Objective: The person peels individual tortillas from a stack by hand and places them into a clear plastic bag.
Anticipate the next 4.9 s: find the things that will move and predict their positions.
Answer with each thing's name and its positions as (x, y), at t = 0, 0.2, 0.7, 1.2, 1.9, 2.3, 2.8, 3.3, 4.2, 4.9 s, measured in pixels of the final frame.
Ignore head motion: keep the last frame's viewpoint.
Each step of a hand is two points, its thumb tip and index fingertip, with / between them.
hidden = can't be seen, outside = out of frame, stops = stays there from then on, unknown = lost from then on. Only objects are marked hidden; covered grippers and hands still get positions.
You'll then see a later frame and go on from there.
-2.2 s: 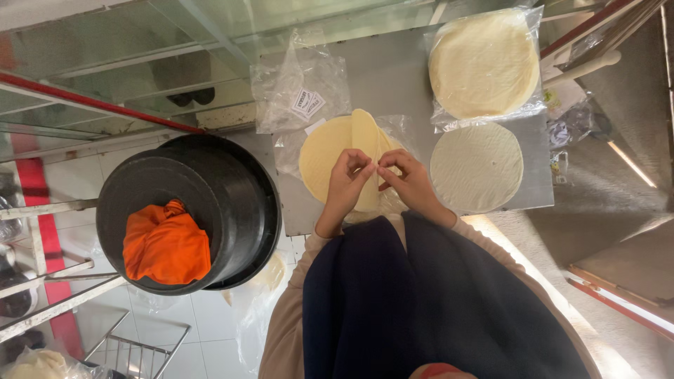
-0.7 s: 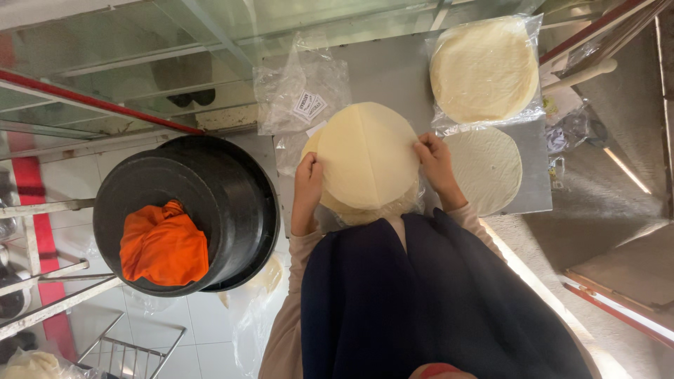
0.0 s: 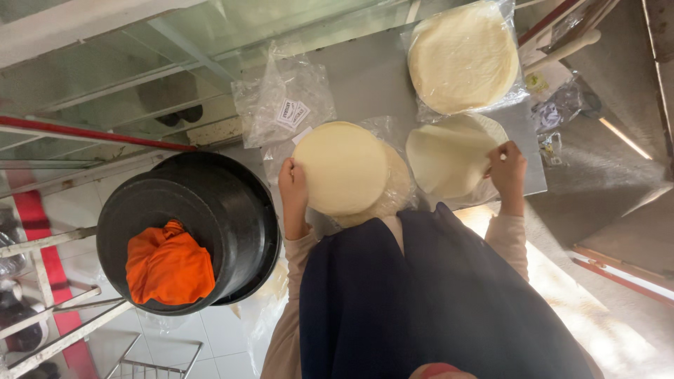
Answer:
thin bunch of tortillas: (339, 168) (336, 168) (341, 165) (357, 158) (362, 157) (372, 163) (375, 167) (359, 162) (383, 158) (385, 161)
single thin tortilla: (453, 158) (459, 161) (470, 162) (471, 163) (471, 163) (471, 163) hidden hidden hidden hidden
single thin tortilla: hidden hidden hidden hidden (390, 155) (424, 161) (455, 161) (472, 162) stops
left hand: (296, 167)/(301, 166) (297, 167)/(302, 160) (339, 166)/(337, 158) (367, 170)/(369, 167) (332, 164)/(339, 161) (327, 161)/(336, 156) (328, 162)/(336, 157) (314, 162)/(322, 158) (383, 170)/(384, 164) (365, 165)/(366, 161)
right hand: (492, 149)/(493, 153) (501, 161)/(505, 156) (507, 156)/(521, 144) (374, 174)/(378, 167) (413, 146)/(414, 145) (458, 150)/(460, 149) (493, 158)/(498, 156) (517, 160)/(520, 159) (439, 158)/(436, 153) (417, 156)/(417, 160)

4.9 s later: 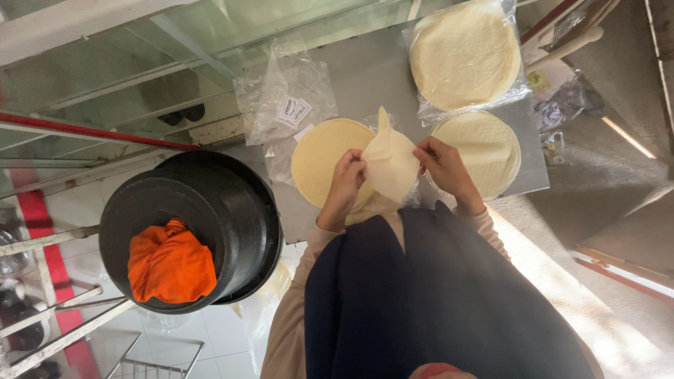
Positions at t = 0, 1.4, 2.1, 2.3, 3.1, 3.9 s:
thin bunch of tortillas: (383, 158) (378, 159) (326, 170) (330, 167) (340, 164) (403, 152)
single thin tortilla: (400, 163) (422, 154) (454, 157) (455, 158) (457, 161) (465, 159)
left hand: (363, 162)/(364, 158) (347, 150)/(360, 145) (294, 144)/(301, 138) (307, 147)/(310, 134) (327, 143)/(330, 130) (425, 152)/(427, 133)
right hand: (415, 152)/(415, 156) (437, 141)/(442, 150) (489, 148)/(496, 148) (495, 146)/(499, 147) (496, 169)/(505, 154) (496, 148)/(486, 147)

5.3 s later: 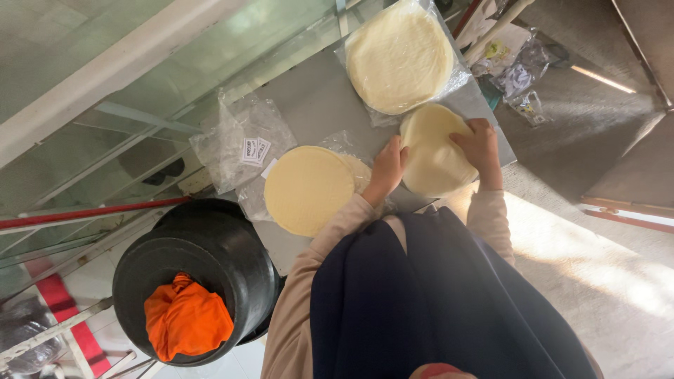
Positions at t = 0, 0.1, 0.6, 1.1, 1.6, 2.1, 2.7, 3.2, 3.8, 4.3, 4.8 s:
yellow tortilla stack: (309, 191) (309, 191) (309, 191) (309, 191) (309, 191) (309, 191) (309, 191) (315, 194) (345, 176) (333, 170) (338, 172)
pale tortilla pile: (438, 151) (437, 150) (433, 158) (425, 157) (424, 157) (426, 165) stops
left hand: (407, 149)/(401, 144) (404, 150)/(397, 145) (408, 164)/(393, 131) (387, 155)/(378, 152) (383, 154)/(376, 152) (411, 169)/(400, 141) (376, 176)/(375, 164) (280, 209)/(264, 204) (323, 197)/(323, 191) (334, 207)/(324, 194) (331, 203)/(325, 201)
right hand: (451, 135)/(465, 127) (455, 136)/(467, 130) (456, 142)/(464, 136) (456, 130)/(460, 127) (451, 128)/(454, 125) (414, 154)/(424, 128) (427, 151)/(437, 126) (384, 167)/(381, 150) (332, 194)/(326, 183) (338, 199)/(336, 197) (337, 196)/(335, 200)

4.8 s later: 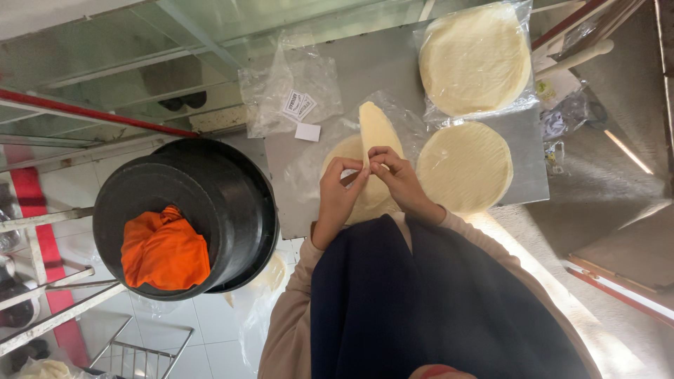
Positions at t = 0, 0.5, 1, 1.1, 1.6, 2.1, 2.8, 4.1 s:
yellow tortilla stack: (378, 145) (379, 151) (384, 157) (386, 158) (345, 157) (311, 153) (313, 154) (384, 137)
single thin tortilla: hidden hidden hidden hidden (387, 152) (471, 140) (451, 163) (466, 165)
left hand: (367, 171)/(361, 167) (362, 167)/(357, 165) (373, 175)/(363, 173) (370, 176)/(362, 172) (303, 165)/(305, 167) (276, 164)/(276, 167) (282, 159)/(281, 163) (379, 178)/(378, 169)
right hand: (372, 167)/(367, 170) (378, 159)/(368, 161) (369, 167)/(376, 172) (374, 163)/(383, 170) (419, 134)/(404, 126) (524, 138)/(513, 122) (487, 153)/(489, 151) (381, 171)/(383, 164)

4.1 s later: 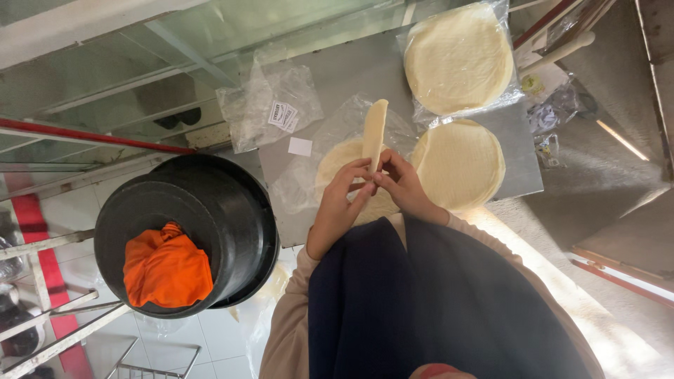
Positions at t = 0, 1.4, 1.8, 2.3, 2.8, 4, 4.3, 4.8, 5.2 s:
yellow tortilla stack: (374, 142) (369, 143) (370, 147) (367, 150) (365, 161) (312, 163) (325, 167) (355, 147) (361, 147)
single thin tortilla: hidden hidden hidden hidden (373, 168) (453, 163) (457, 164) stops
left hand: (371, 183)/(370, 174) (375, 181)/(369, 179) (367, 178)/(363, 170) (357, 171)/(352, 168) (357, 176)/(353, 174) (300, 171)/(304, 172) (307, 170)/(310, 170) (367, 169)/(366, 167) (364, 173)/(363, 170)
right hand: (374, 175)/(375, 169) (381, 173)/(381, 177) (381, 171)/(378, 174) (381, 165)/(374, 160) (367, 154)/(366, 158) (488, 152)/(496, 147) (496, 151)/(504, 148) (368, 187)/(372, 168) (376, 175)/(372, 168)

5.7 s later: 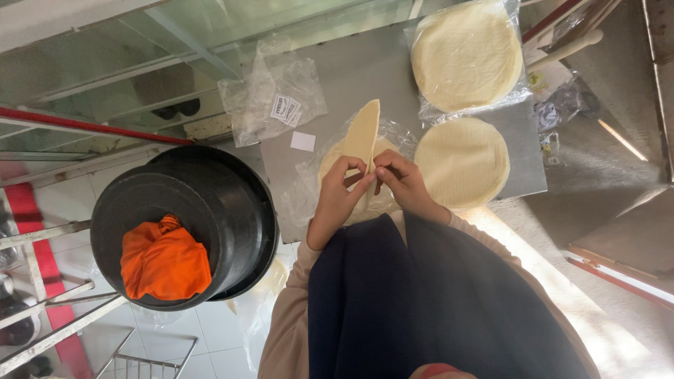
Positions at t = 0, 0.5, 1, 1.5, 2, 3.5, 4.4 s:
yellow tortilla stack: (362, 145) (363, 144) (363, 144) (357, 148) (351, 148) (339, 151) (265, 197)
single thin tortilla: hidden hidden hidden hidden hidden (367, 156) (461, 150)
left hand: (373, 176)/(366, 168) (366, 172)/(365, 171) (369, 175)/(369, 170) (371, 175)/(372, 170) (373, 176)/(365, 167) (353, 169)/(348, 175) (222, 201)/(235, 171)
right hand: (379, 169)/(375, 172) (372, 180)/(376, 167) (375, 176)/(377, 164) (377, 169)/(378, 165) (380, 170)/(379, 170) (366, 150)/(358, 151) (514, 134)/(505, 130)

